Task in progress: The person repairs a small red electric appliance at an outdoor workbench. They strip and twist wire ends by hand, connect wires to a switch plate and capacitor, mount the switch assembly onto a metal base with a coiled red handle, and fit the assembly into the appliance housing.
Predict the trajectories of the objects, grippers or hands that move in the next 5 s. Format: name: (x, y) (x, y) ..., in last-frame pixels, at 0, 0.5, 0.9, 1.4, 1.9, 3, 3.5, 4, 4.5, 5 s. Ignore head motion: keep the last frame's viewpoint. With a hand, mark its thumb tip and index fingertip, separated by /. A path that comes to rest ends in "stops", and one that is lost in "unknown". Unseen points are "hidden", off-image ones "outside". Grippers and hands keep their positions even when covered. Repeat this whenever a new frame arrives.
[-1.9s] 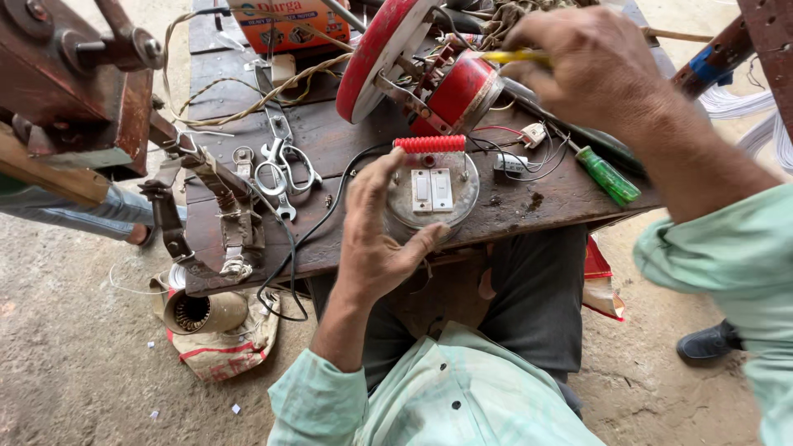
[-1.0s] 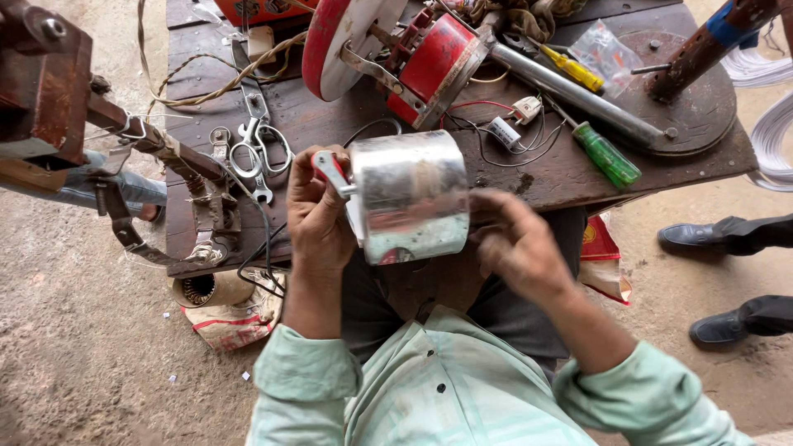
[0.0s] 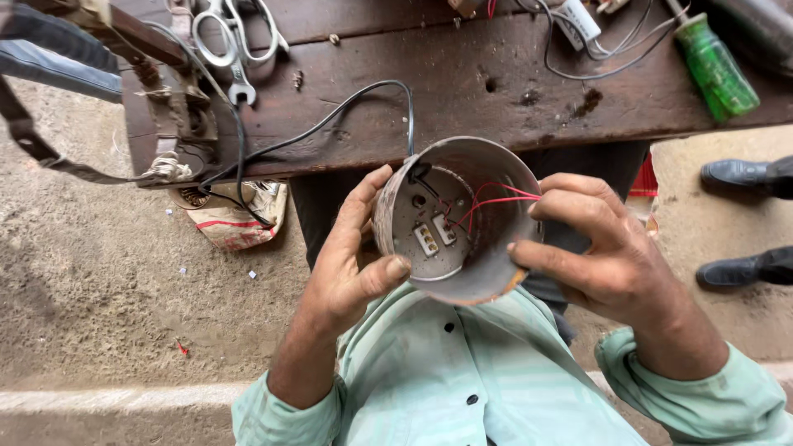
round steel housing with red handle and switches: (456, 221) (468, 299) (446, 312) (447, 315) (439, 333) (431, 330) (416, 327) (413, 319) stops
small indicator lamp with red wires: (535, 198) (524, 256) (489, 258) (498, 276) (478, 287) (450, 275) (427, 269) (438, 270) (429, 268) (437, 273)
left hand: (396, 274)/(386, 177) (380, 234)/(372, 188) (403, 291)/(404, 248) (399, 301)/(425, 253) (432, 313)/(413, 283) (418, 315)/(409, 313) (406, 330)/(397, 330) (422, 328)/(411, 326) (410, 339)/(422, 328) (398, 321)/(414, 302)
right hand: (530, 272)/(517, 247) (553, 321)/(534, 307) (528, 325)/(514, 310) (519, 279)/(518, 239) (494, 305)/(474, 263) (478, 308)/(461, 260) (463, 308)/(448, 265) (466, 297)/(448, 258) (461, 298)/(448, 259) (457, 301)/(444, 261)

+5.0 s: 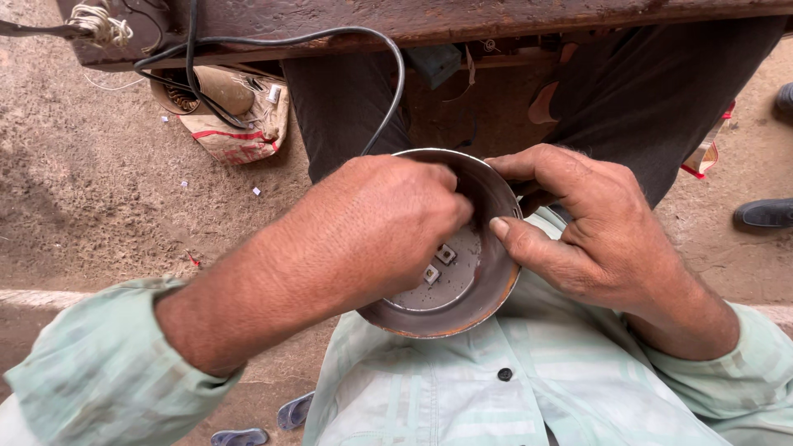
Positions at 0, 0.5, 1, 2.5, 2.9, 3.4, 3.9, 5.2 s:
left hand: (420, 246)/(442, 223) (440, 249)/(456, 229) (470, 225)/(476, 202) (434, 249)/(460, 206) (439, 221)/(441, 204) (439, 234)/(444, 213) (443, 232)/(435, 218) (438, 249)/(442, 247)
right hand: (502, 225)/(488, 172) (506, 224)/(496, 169) (506, 223)/(497, 172) (494, 225)/(490, 171) (499, 228)/(501, 166) (503, 230)/(505, 168) stops

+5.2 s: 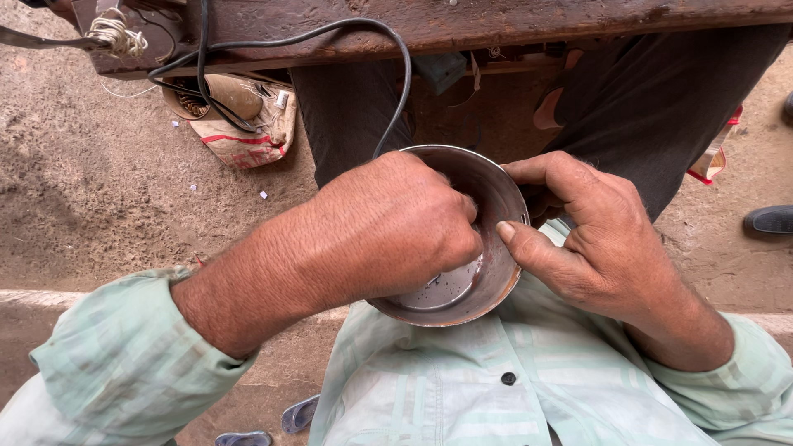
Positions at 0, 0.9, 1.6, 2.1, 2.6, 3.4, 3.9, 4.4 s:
round steel housing with red handle and switches: (442, 237) (441, 235) (436, 238) (436, 241) (438, 239) (439, 232) (437, 234) (425, 214)
left hand: (436, 248)/(441, 246) (436, 250)/(436, 245) (416, 240)/(429, 236) (433, 244)/(447, 243) (422, 248)/(421, 230) (447, 249)/(442, 238) (433, 247)/(431, 234) (416, 247)/(431, 240)
right hand: (505, 231)/(504, 174) (504, 231)/(506, 175) (498, 232)/(500, 182) (503, 233)/(497, 184) (500, 233)/(496, 185) (504, 230)/(501, 178) (500, 229)/(500, 178) (485, 205)/(483, 162)

